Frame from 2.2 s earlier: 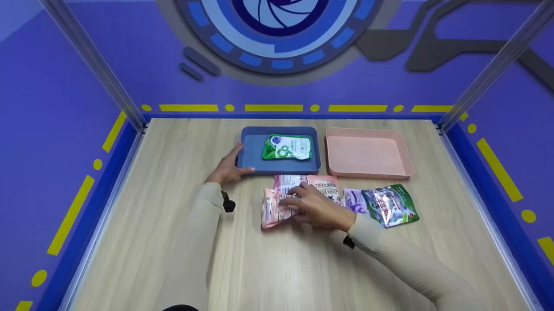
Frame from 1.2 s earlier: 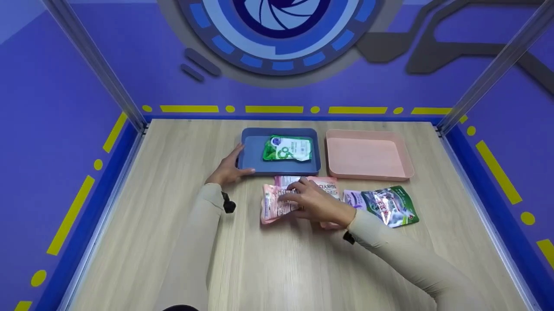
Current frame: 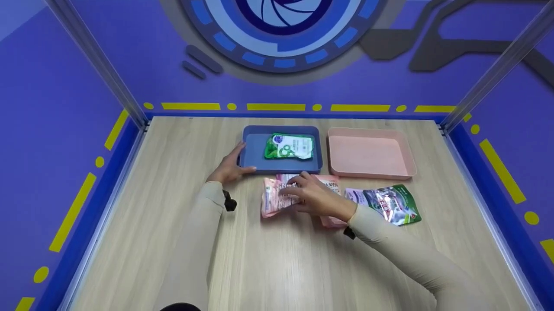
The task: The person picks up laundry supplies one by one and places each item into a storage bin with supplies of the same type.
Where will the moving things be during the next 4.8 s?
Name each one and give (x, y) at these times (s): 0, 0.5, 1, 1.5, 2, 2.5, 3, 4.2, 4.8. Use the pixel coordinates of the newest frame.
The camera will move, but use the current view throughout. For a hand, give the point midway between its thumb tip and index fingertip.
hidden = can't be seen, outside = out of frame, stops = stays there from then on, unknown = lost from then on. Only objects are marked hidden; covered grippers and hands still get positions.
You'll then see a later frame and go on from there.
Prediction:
pale pink pouch with printed text: (281, 196) (281, 192) (282, 188) (285, 185) (286, 175) (287, 164) (289, 159) (289, 150) (287, 146)
right hand: (288, 205) (289, 200) (288, 197) (292, 191) (294, 181) (296, 171) (297, 167) (296, 158) (294, 153)

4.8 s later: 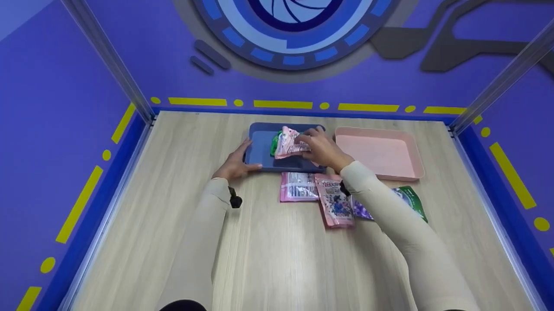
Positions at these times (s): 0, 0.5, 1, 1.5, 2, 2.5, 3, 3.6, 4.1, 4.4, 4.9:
right hand: (300, 152) (296, 151) (295, 150) (292, 151) (294, 152) (295, 153) (295, 154) (296, 154) (301, 151) (306, 151) (315, 164)

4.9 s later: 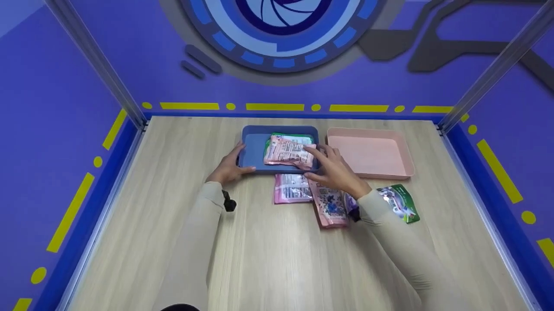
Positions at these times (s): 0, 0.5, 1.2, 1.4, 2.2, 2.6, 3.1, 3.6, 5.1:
right hand: (307, 165) (315, 178) (319, 187) (320, 190) (323, 201) stops

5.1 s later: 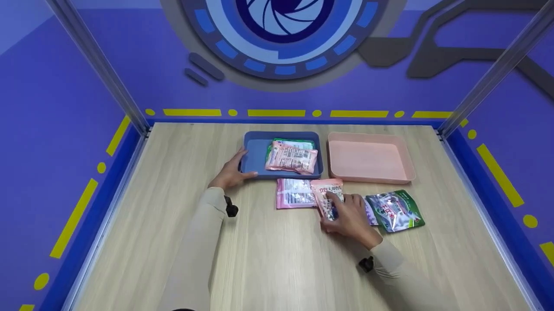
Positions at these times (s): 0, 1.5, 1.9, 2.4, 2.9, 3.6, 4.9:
pink pouch with cartoon picture: (329, 202) (326, 199) (324, 197) (324, 195) (324, 193) (322, 190) (321, 177)
right hand: (326, 209) (327, 210) (326, 208) (325, 207) (325, 205) (324, 202) (325, 191)

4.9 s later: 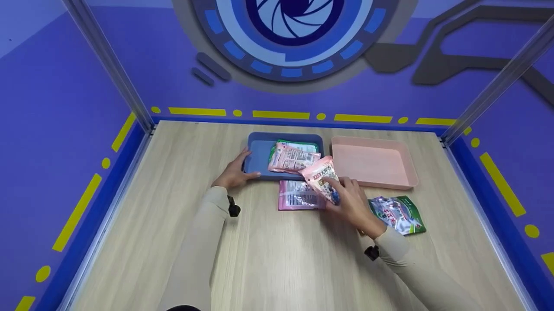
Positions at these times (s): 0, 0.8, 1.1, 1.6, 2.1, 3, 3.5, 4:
pink pouch with cartoon picture: (324, 180) (322, 175) (320, 172) (315, 168) (311, 162) (302, 157) (297, 156) (293, 155)
right hand: (327, 194) (325, 189) (323, 186) (318, 183) (316, 177) (311, 171) (307, 168) (302, 165)

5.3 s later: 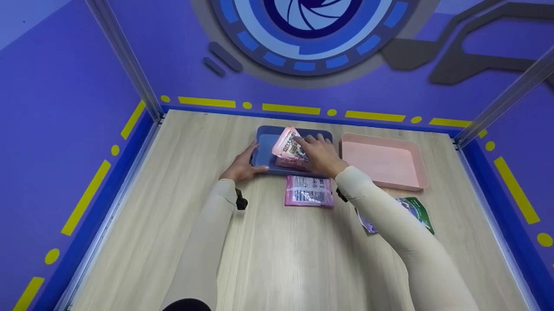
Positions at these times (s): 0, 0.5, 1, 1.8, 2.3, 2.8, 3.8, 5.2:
pink pouch with cartoon picture: (293, 148) (291, 146) (289, 147) (284, 149) (282, 150) (281, 151) (282, 152) (286, 153)
right hand: (300, 154) (297, 153) (295, 154) (287, 155) (286, 155) (284, 156) (287, 159) (292, 160)

